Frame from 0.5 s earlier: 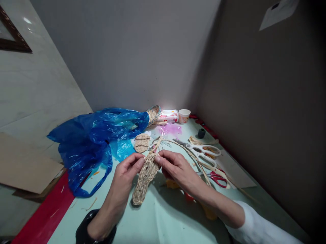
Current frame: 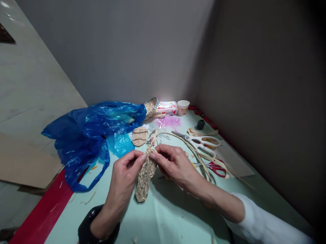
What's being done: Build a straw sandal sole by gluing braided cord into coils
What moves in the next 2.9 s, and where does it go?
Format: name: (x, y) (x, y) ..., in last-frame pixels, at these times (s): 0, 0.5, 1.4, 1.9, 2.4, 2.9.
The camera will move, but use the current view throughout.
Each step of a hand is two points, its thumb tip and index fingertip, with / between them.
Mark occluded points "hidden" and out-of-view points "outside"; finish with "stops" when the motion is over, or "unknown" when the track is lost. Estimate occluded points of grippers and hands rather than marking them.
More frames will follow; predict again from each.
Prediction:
braided straw sandal sole: (146, 175) (148, 172) (148, 174) (149, 177) (150, 175) (152, 179)
left hand: (148, 154)/(148, 160) (149, 155)/(148, 156) (148, 155)/(148, 157) (153, 159)/(151, 160) (157, 162)/(153, 157) (159, 165)/(155, 160)
right hand: (149, 153)/(157, 164) (151, 151)/(157, 161) (151, 156)/(154, 158) (151, 159)/(155, 163) (152, 156)/(154, 155) (151, 157)/(156, 162)

